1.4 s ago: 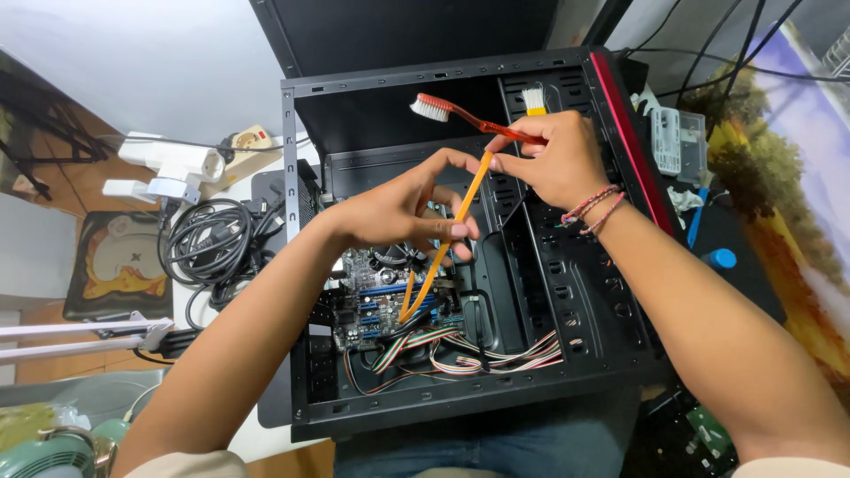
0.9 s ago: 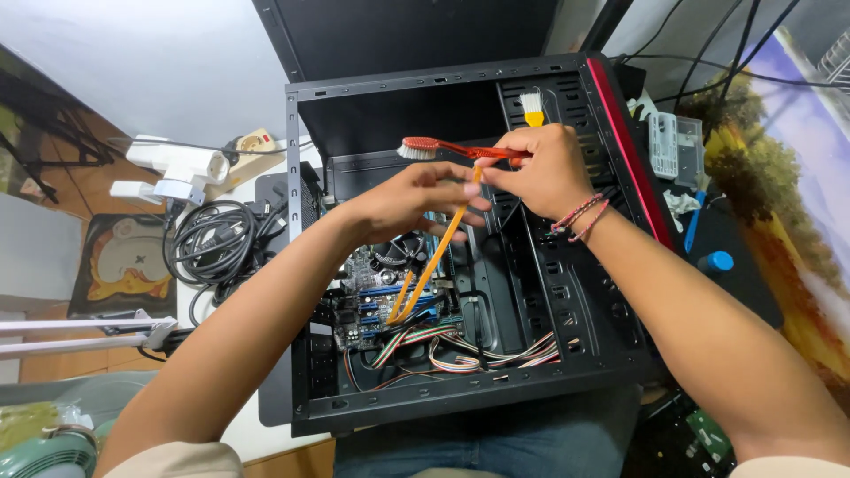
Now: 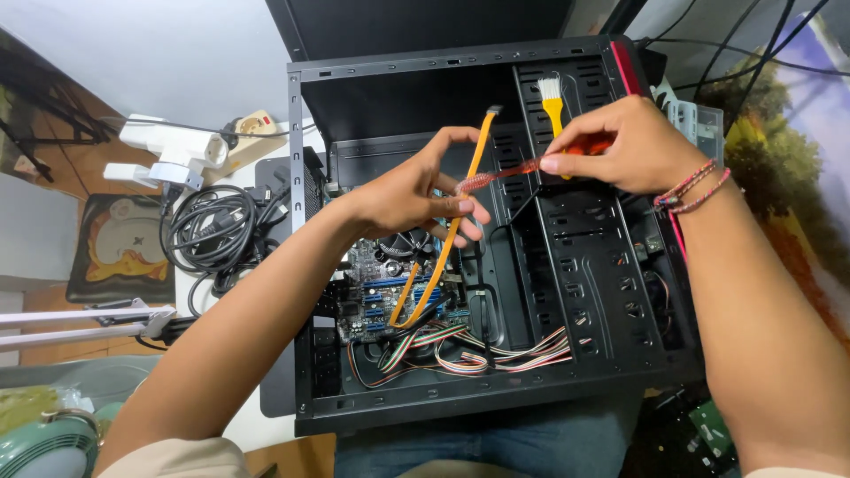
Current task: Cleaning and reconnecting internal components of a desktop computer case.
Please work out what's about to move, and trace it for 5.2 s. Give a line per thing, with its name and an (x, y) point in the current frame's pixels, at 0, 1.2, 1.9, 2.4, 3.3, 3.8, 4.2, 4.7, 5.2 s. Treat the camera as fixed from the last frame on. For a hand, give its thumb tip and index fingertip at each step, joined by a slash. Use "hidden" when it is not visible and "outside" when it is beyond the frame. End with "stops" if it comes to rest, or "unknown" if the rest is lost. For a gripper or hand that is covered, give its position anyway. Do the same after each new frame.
red toothbrush: (529, 166) (529, 162) (540, 135) (586, 91) (585, 135) stops
orange SATA cable: (452, 232) (445, 226) (444, 231) (441, 236) (434, 236) (427, 223) (499, 206) (452, 168) (441, 254)
left hand: (472, 202)/(482, 143) (460, 212)/(477, 153) (462, 212)/(480, 144) (461, 209)/(474, 152) (472, 209)/(483, 188) (458, 202)/(485, 184) (422, 327)/(421, 315) (399, 269)/(399, 250) (413, 287)/(420, 257)
right hand: (550, 170)/(553, 161) (546, 166)/(555, 150) (564, 136)/(579, 141) (600, 103)/(613, 111) (497, 178)/(492, 145) (464, 211)/(459, 176) (484, 165)/(487, 154) (477, 202)/(478, 196) (471, 246)/(461, 234)

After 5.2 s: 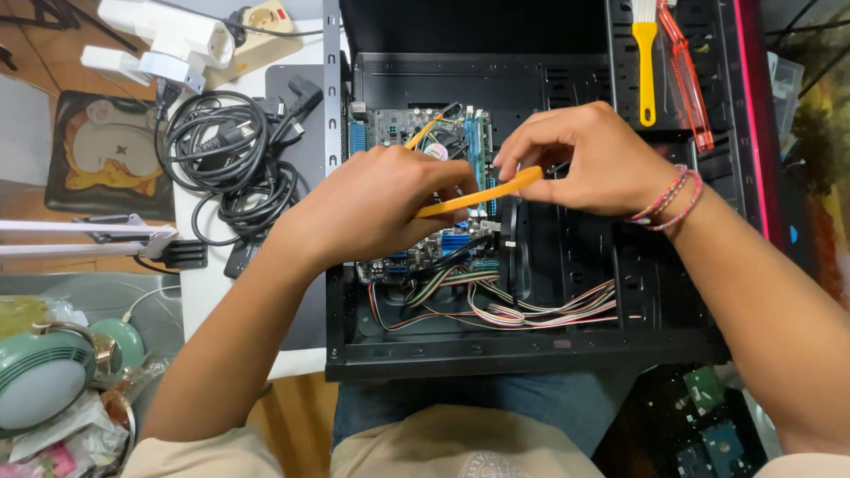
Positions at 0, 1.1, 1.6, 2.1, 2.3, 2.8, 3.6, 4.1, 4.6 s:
orange SATA cable: (485, 195) (437, 118) (449, 61) (460, 39) (496, 42) (572, 78) (568, 130) stops
bundle of multicoloured wires: (502, 305) (502, 305) (502, 305) (502, 305) (502, 305) (502, 305) (478, 323) stops
left hand: (451, 229)/(462, 196) (492, 237)/(452, 237) (471, 213)/(449, 222) (471, 204)/(458, 202) (480, 206)/(462, 205) (471, 262)/(457, 236) (456, 307)/(463, 240) (457, 314)/(464, 241) (462, 320)/(455, 257)
right hand: (518, 189)/(508, 174) (499, 219)/(502, 210) (553, 108)/(546, 47) (485, 200)/(484, 178) (495, 208)/(492, 190) (502, 224)/(506, 206) (505, 276)/(515, 270) (506, 273)/(519, 274) (504, 279)/(517, 279)

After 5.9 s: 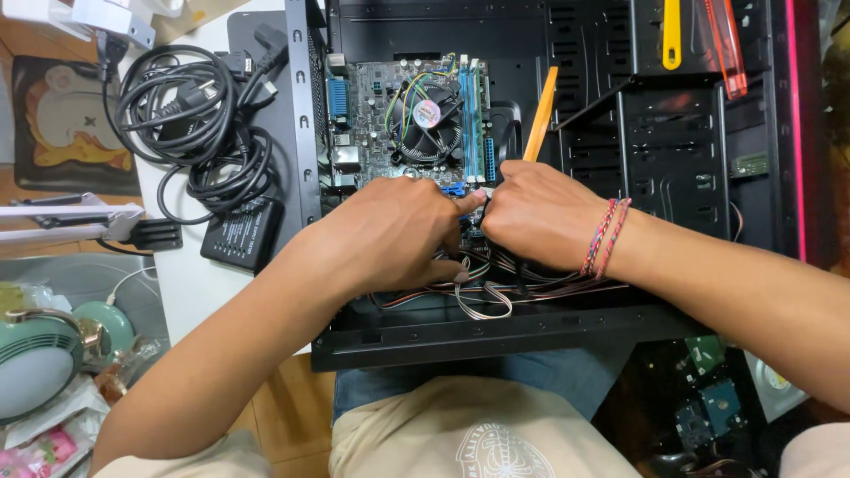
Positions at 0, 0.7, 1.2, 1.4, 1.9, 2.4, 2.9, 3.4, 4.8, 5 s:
orange SATA cable: (547, 96) (569, 90) (587, 89) (582, 90) (536, 181) (527, 193) (539, 124) (487, 211) (551, 164) (543, 161)
left hand: (457, 278)/(448, 257) (462, 273)/(449, 254) (464, 273)/(448, 252) (463, 277)/(446, 255) (475, 238)/(488, 202) (471, 200)/(466, 172) (441, 231)/(428, 221) (440, 255)/(435, 250) (578, 88)/(554, 126) (568, 120)/(545, 125)
right hand: (509, 236)/(526, 230) (499, 203)/(508, 186) (505, 207)/(527, 203) (507, 209)/(526, 201) (506, 174)/(507, 156) (494, 172)/(526, 159) (461, 235)/(474, 215) (471, 167)/(481, 146) (697, 25)/(650, 74) (683, 39)/(646, 81)

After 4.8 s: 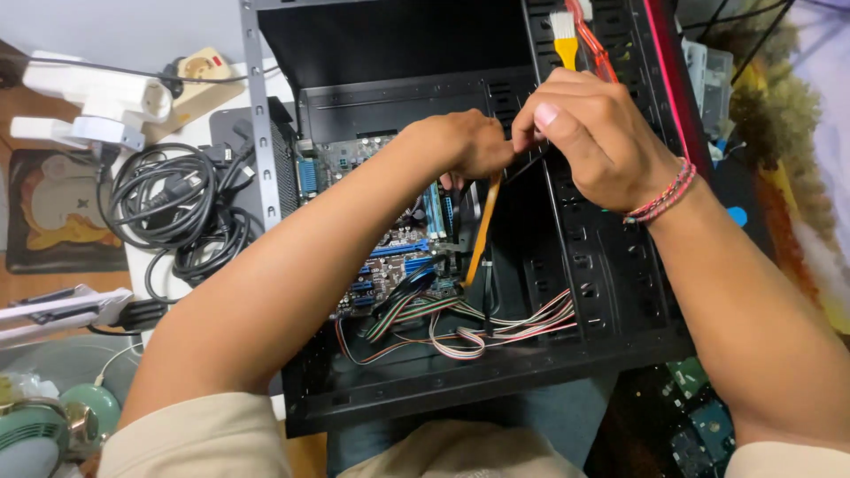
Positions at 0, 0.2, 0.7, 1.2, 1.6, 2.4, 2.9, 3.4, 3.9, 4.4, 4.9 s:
orange SATA cable: (487, 212) (478, 212) (474, 167) (461, 155) (456, 165) (603, 143) (575, 143) (568, 176) (580, 170) stops
black SATA cable: (521, 165) (518, 169) (489, 197) (478, 169) (519, 162) (591, 174) (579, 169) (562, 203) (573, 194) (585, 186) (585, 186)
left hand: (500, 148)/(489, 179) (498, 174)/(481, 179) (467, 201)/(481, 174) (465, 200)/(469, 181) (522, 163)/(494, 183) (627, 123)/(656, 149) (589, 185)/(612, 147) (594, 176)/(617, 170) (583, 138)/(563, 136) (531, 109)/(511, 98) (526, 100)/(515, 93)
right hand: (544, 108)/(532, 140) (535, 119)/(529, 146) (528, 144)/(524, 99) (521, 188)/(521, 163) (531, 173)/(539, 170) (683, 189)/(681, 152) (656, 198)/(680, 173) (650, 244)/(662, 203) (534, 242)/(550, 209) (453, 256)/(457, 244) (409, 295)/(400, 272)

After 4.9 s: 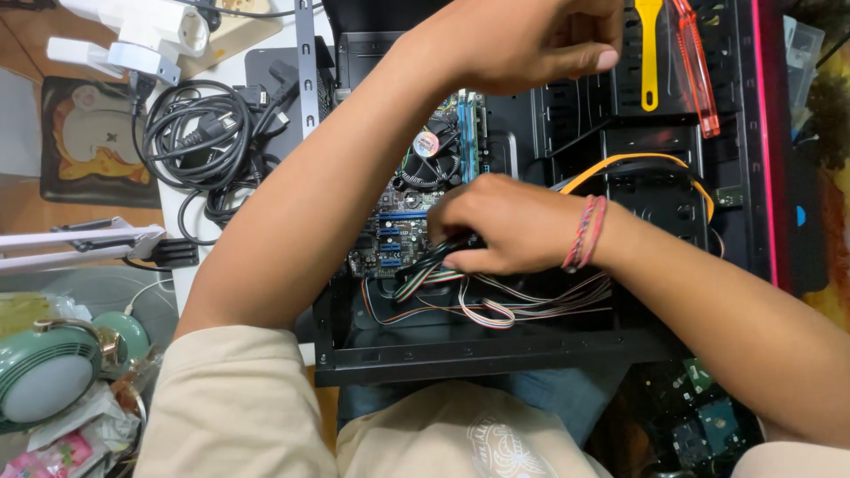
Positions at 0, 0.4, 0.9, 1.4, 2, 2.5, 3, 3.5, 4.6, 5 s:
orange SATA cable: (618, 158) (618, 158) (618, 158) (618, 158) (618, 158) (618, 158) (618, 158) (618, 158) (741, 155) (670, 183)
black SATA cable: (631, 170) (631, 170) (631, 170) (631, 170) (631, 170) (631, 170) (631, 170) (631, 170) (650, 127) (567, 177)
black cable with white connector: (449, 247) (448, 224) (551, 201) (742, 163) (711, 204) (723, 215) (725, 214) (725, 240) (635, 254) (635, 254)
left hand: (613, 65)/(600, 56) (617, 56)/(604, 48) (570, 89)/(596, 79) (633, 222)/(683, 174) (673, 196)/(694, 164) (669, 223)/(716, 213) (702, 221)/(723, 198) (681, 238)/(710, 232) (687, 128)/(734, 118) (645, 134)/(663, 137)
right hand: (453, 268)/(445, 242) (455, 224)/(442, 217) (569, 181)/(619, 163) (844, 120)/outside (745, 227)/(754, 218) (761, 239)/(752, 228) (751, 230)/(743, 203) (739, 266)/(746, 235) (782, 248)/(787, 235) (806, 254)/(820, 230)

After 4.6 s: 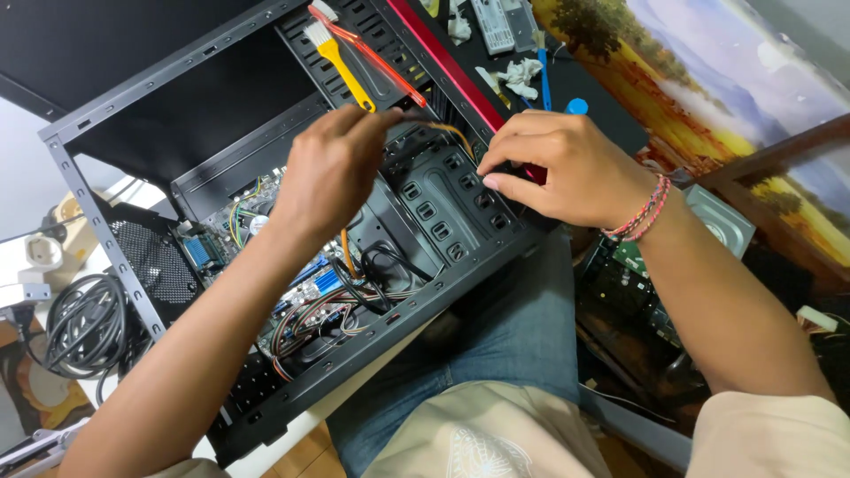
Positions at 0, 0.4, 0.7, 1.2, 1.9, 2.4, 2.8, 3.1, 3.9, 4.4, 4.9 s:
orange SATA cable: (436, 126) (396, 183) (368, 181) (368, 229) (365, 204) stops
black SATA cable: (422, 118) (388, 201) (380, 193) (345, 228) hidden hidden hidden hidden hidden hidden hidden
hard drive with teal circuit board: hidden hidden hidden hidden hidden (774, 282) (721, 295) (711, 305) (717, 271) (739, 219) (654, 172)
left hand: (376, 139)/(396, 112) (323, 179)/(341, 169) (324, 178)/(308, 188) (339, 216)/(327, 206) (634, 230)/(657, 212) (737, 244)/(755, 229) (704, 275)/(726, 248) (679, 287)/(698, 270) (688, 300)/(725, 233) (705, 264)/(792, 169) (637, 286)/(689, 100)
right hand: (491, 184)/(488, 173) (498, 183)/(491, 161) (475, 217)/(459, 178) (473, 236)/(466, 220) (742, 254)/(737, 237) (816, 269)/(818, 261) (712, 311)/(723, 279) (703, 328)/(720, 284) (704, 295)/(720, 262) (734, 240)/(740, 177) (682, 199)/(633, 116)

